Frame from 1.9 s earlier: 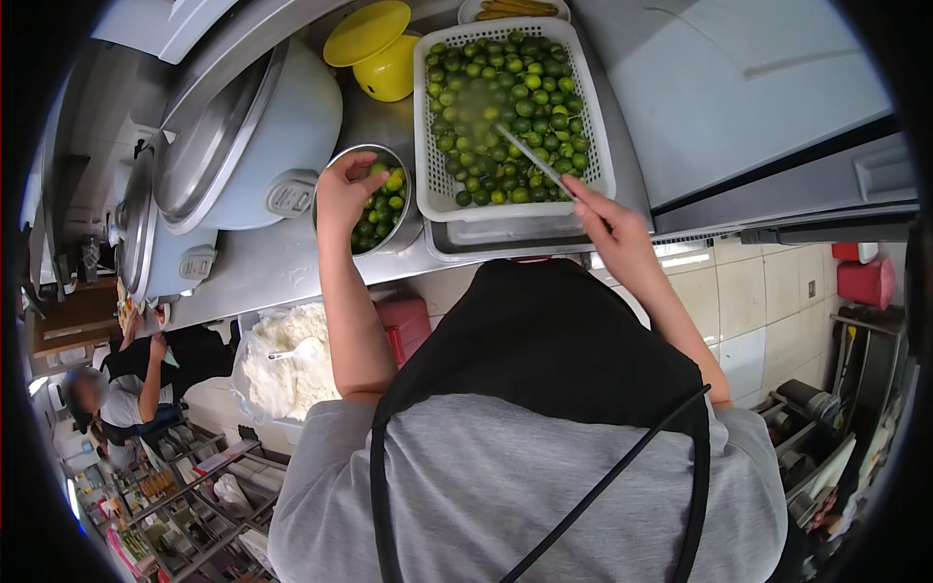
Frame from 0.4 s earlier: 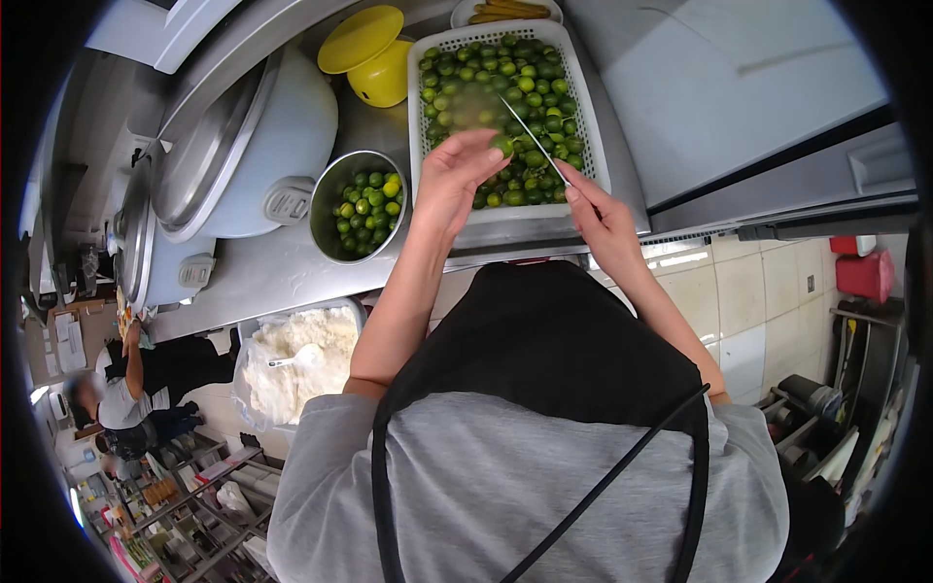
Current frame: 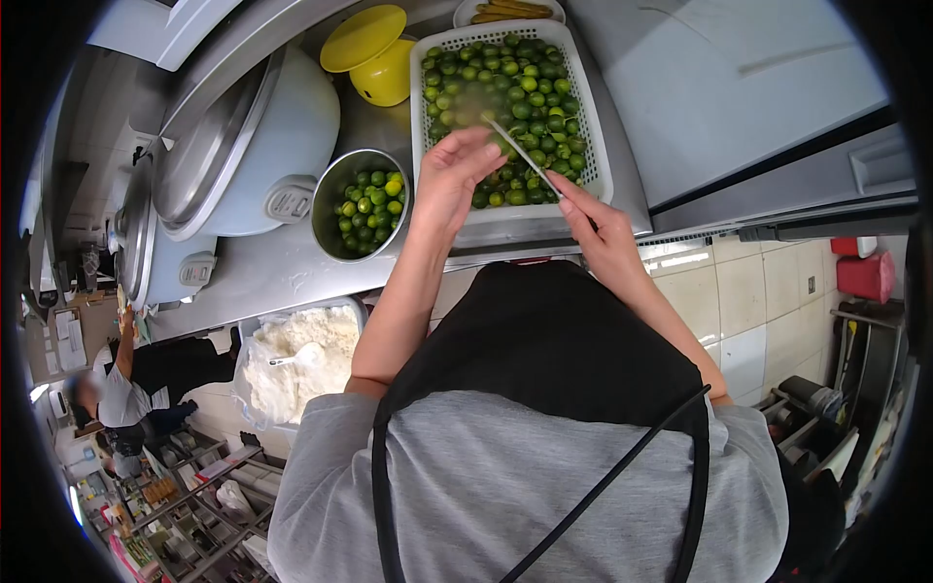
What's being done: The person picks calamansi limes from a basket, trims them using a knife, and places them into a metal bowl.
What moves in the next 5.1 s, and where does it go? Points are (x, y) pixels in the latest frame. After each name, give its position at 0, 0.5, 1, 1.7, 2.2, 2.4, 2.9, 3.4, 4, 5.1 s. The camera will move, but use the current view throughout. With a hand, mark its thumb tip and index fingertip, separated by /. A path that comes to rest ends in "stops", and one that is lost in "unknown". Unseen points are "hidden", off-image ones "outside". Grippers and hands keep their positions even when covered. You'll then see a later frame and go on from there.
kitchen knife: (542, 175) (536, 178) (542, 182) (572, 166) (532, 181) (537, 170) (529, 175) (543, 179) (569, 158) (540, 171)
calamansi lime: (497, 144) (483, 140) (405, 154) hidden hidden hidden hidden hidden hidden hidden
calamansi lime: hidden hidden hidden (475, 140) (475, 146) (518, 169) (492, 147) (383, 158) hidden hidden
left hand: (490, 147)/(491, 129) (488, 147)/(483, 131) (401, 162)/(400, 148) (482, 150)/(471, 133) (472, 151)/(469, 132) (512, 179)/(507, 155) (494, 157)/(485, 141) (382, 165)/(375, 152) (517, 188)/(520, 174) (512, 171)/(509, 153)
right hand: (566, 202)/(555, 178) (562, 212)/(552, 183) (571, 216)/(561, 190) (594, 203)/(587, 175) (559, 213)/(549, 184) (560, 195)/(551, 169) (558, 205)/(547, 179) (568, 210)/(558, 183) (591, 194)/(585, 164) (562, 201)/(556, 175)

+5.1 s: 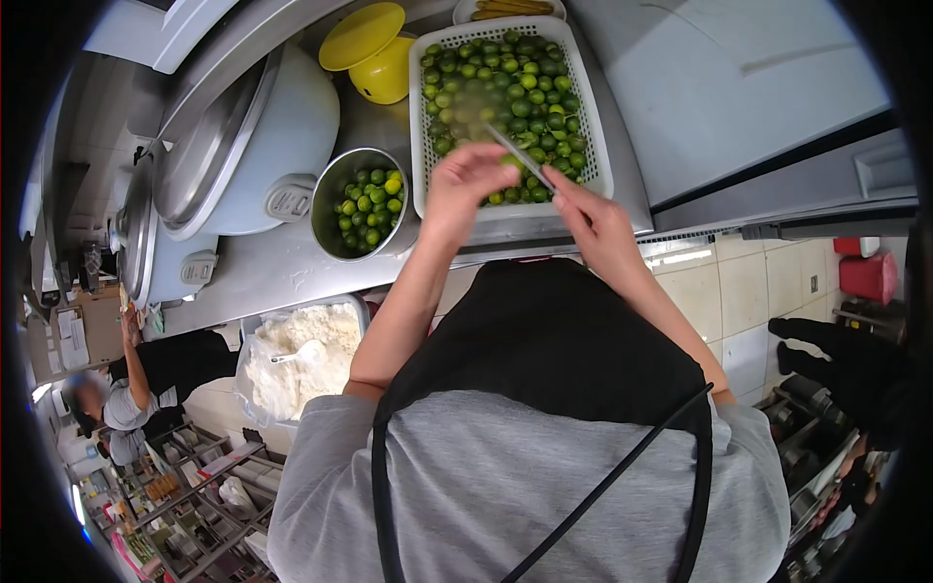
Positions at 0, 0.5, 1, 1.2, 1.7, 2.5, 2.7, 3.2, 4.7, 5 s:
kitchen knife: (538, 171) (530, 179) (563, 161) (585, 140) (579, 151) (551, 164) (544, 171) (530, 171) (553, 169) (594, 128)
calamansi lime: (510, 165) (479, 140) (382, 188) hidden hidden hidden hidden hidden hidden hidden
left hand: (509, 170)/(507, 152) (476, 147)/(473, 129) (386, 196)/(381, 181) (449, 172)/(435, 160) (504, 154)/(494, 147) (486, 156)/(484, 130) (481, 151)/(479, 127) (480, 143)/(481, 132) (402, 186)/(396, 169) (566, 187)/(578, 170)
right hand: (560, 201)/(554, 174) (560, 212)/(550, 185) (589, 196)/(579, 171) (603, 179)/(596, 159) (597, 184)/(593, 157) (573, 197)/(565, 172) (566, 201)/(557, 174) (556, 200)/(547, 172) (567, 186)/(559, 167) (603, 156)/(596, 136)

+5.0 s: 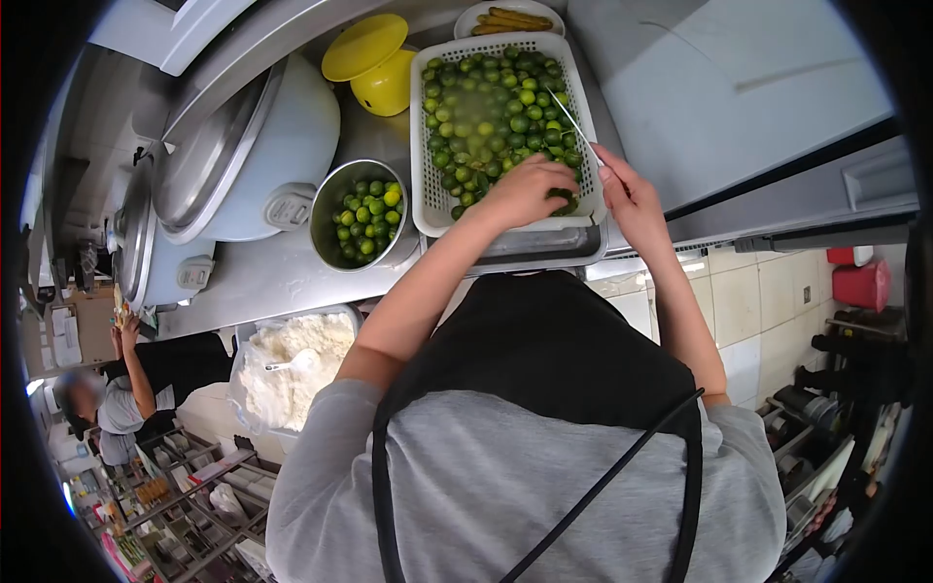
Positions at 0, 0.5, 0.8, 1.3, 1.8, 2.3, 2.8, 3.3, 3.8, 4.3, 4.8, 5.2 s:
kitchen knife: (590, 146) (600, 159) (586, 155) (565, 173) (539, 198) (534, 202) (557, 174) (560, 175) (595, 165) (573, 180) (541, 188) (560, 193)
calamansi lime: hidden hidden (521, 161) (506, 160) (491, 153) (463, 158) hidden hidden hidden hidden hidden hidden
calamansi lime: hidden hidden hidden hidden hidden hidden hidden hidden (504, 174) (521, 151) (498, 154) (423, 160)
left hand: (562, 203)/(574, 186) (450, 201)/(455, 194) (518, 177)/(520, 167) (498, 169)/(501, 151) (485, 158)/(485, 144) (446, 161)/(450, 151) (501, 176)/(487, 170) (493, 179)/(495, 157) (499, 187)/(496, 176) (523, 166)/(523, 143) (506, 168)/(498, 150) (416, 172)/(410, 157)
right hand: (599, 174)/(592, 154) (615, 189)/(610, 168) (599, 184)/(594, 162) (587, 207)/(578, 181) (564, 230)/(554, 200) (563, 227)/(552, 201) (572, 200)/(584, 149) (575, 199)/(566, 170) (607, 201)/(604, 173) (592, 214)/(587, 183) (564, 219)/(556, 188) (584, 225)/(574, 196)

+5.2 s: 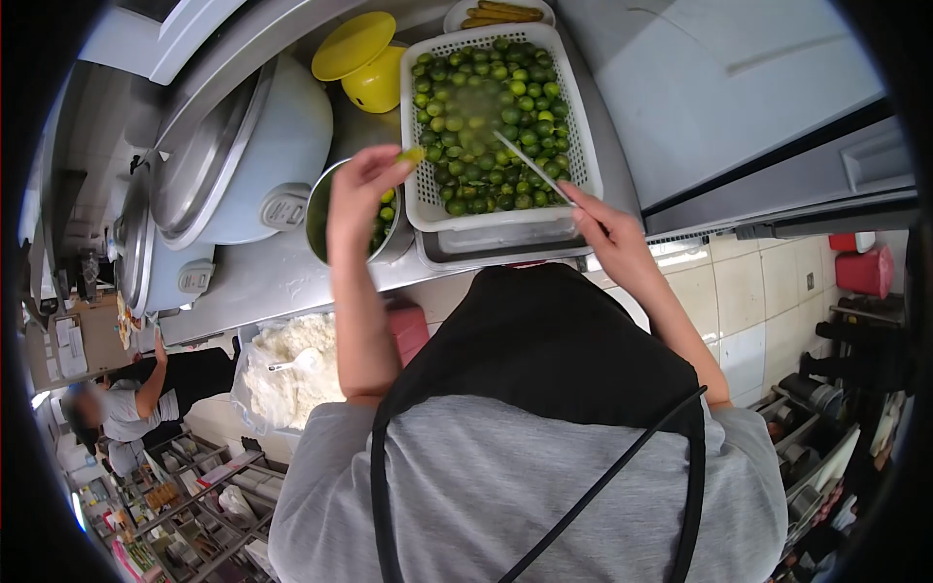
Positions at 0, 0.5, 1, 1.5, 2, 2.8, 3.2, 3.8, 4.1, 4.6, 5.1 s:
kitchen knife: (551, 182) (577, 154) (536, 186) (538, 162) (523, 174) (568, 160) (553, 177) (534, 173) (536, 179) (526, 170) (570, 134)
calamansi lime: hidden (514, 146) (484, 151) (512, 162) (494, 153) hidden hidden hidden hidden hidden hidden
calamansi lime: hidden hidden hidden hidden hidden (539, 171) (491, 149) (515, 170) (486, 150) (501, 160) hidden
left hand: (405, 167)/(400, 152) (516, 160)/(508, 141) (484, 157)/(481, 138) (511, 173)/(503, 150) (495, 163)/(490, 146) (541, 179)/(540, 161) (483, 154)/(487, 138) (511, 187)/(510, 164) (486, 161)/(482, 141) (498, 161)/(497, 146) (399, 188)/(390, 171)
right hand: (576, 213)/(565, 184) (596, 185)/(590, 155) (562, 213)/(552, 185) (560, 191)/(552, 162) (549, 204)/(540, 175) (590, 192)/(584, 162) (576, 208)/(569, 180) (552, 197)/(543, 175) (560, 207)/(553, 181) (550, 197)/(541, 171) (587, 182)/(577, 156)

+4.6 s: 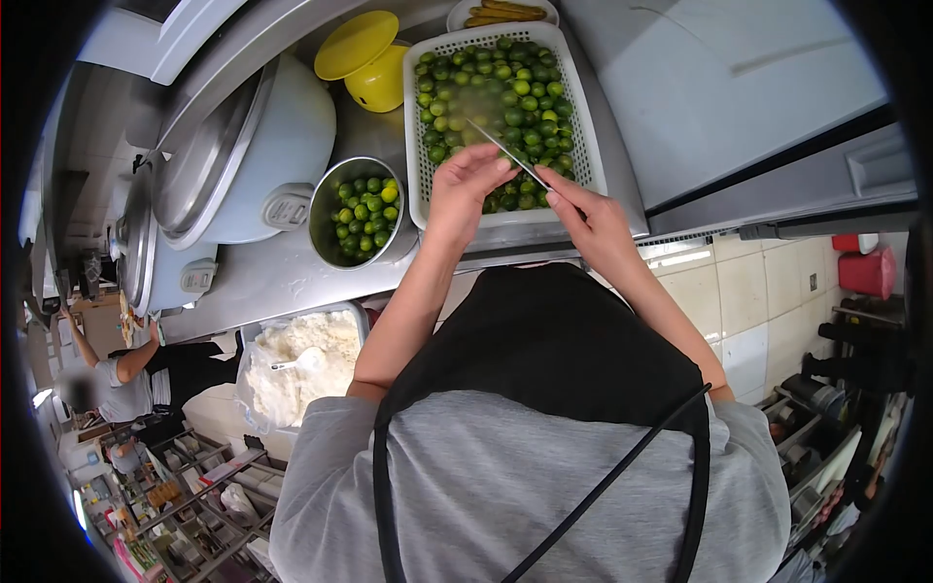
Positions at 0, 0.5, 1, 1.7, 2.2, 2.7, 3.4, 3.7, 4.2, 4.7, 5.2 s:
kitchen knife: (529, 171) (574, 134) (588, 156) (527, 174) (535, 179) (526, 188) (580, 156) (566, 169) (532, 177) stops
calamansi lime: hidden hidden (554, 148) (496, 155) (478, 136) (462, 154) hidden hidden hidden hidden hidden
calamansi lime: hidden hidden hidden hidden hidden hidden hidden (484, 131) (480, 145) (477, 130) (462, 139)
left hand: (501, 162)/(501, 146) (402, 188)/(393, 171) (553, 159)/(554, 139) (490, 160)/(488, 145) (477, 142)/(471, 129) (441, 154)/(449, 147) (509, 141)/(518, 117) (474, 139)/(475, 122) (471, 153)/(473, 138) (473, 139)/(469, 123) (445, 147)/(449, 132)
right hand: (553, 197)/(545, 171) (591, 183)/(581, 156) (603, 189)/(596, 162) (554, 199)/(543, 172) (563, 208)/(552, 182) (547, 210)/(535, 184) (600, 188)/(594, 159) (586, 200)/(578, 172) (551, 197)/(541, 177) (559, 209)/(548, 179) (552, 202)/(541, 176)

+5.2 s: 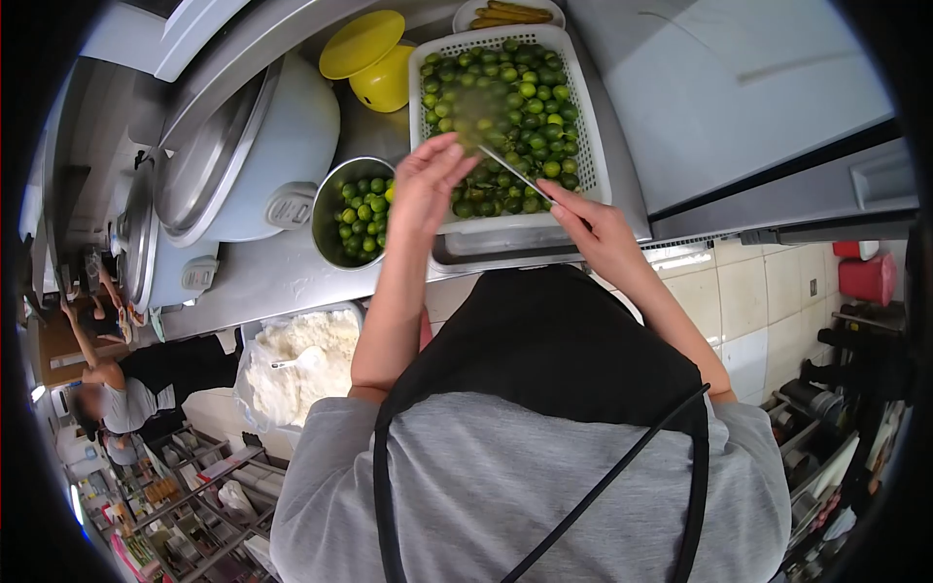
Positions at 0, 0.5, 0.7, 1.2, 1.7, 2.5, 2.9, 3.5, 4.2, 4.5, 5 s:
kitchen knife: (535, 187) (561, 168) (564, 169) (554, 182) (537, 195) (583, 177) (574, 175) (536, 191) (535, 183) (536, 192) (572, 166)
calamansi lime: hidden hidden (522, 157) (488, 154) (485, 148) hidden hidden hidden hidden hidden hidden
calamansi lime: hidden hidden hidden hidden hidden hidden (539, 184) (487, 148) (494, 152) (476, 151) hidden
left hand: (451, 150)/(455, 135) (503, 176)/(500, 161) (528, 169)/(528, 149) (482, 161)/(484, 140) (481, 155)/(477, 138) (414, 184)/(408, 170) (538, 192)/(537, 178) (485, 156)/(483, 140) (502, 165)/(491, 146) (464, 155)/(466, 143) (493, 183)/(493, 171)
right hand: (557, 208)/(547, 181) (576, 195)/(583, 148) (578, 196)/(573, 167) (575, 212)/(563, 187) (564, 224)/(554, 191) (600, 207)/(595, 180) (592, 208)/(586, 179) (562, 223)/(552, 192) (560, 214)/(551, 184) (557, 217)/(547, 186) (593, 202)/(588, 169)

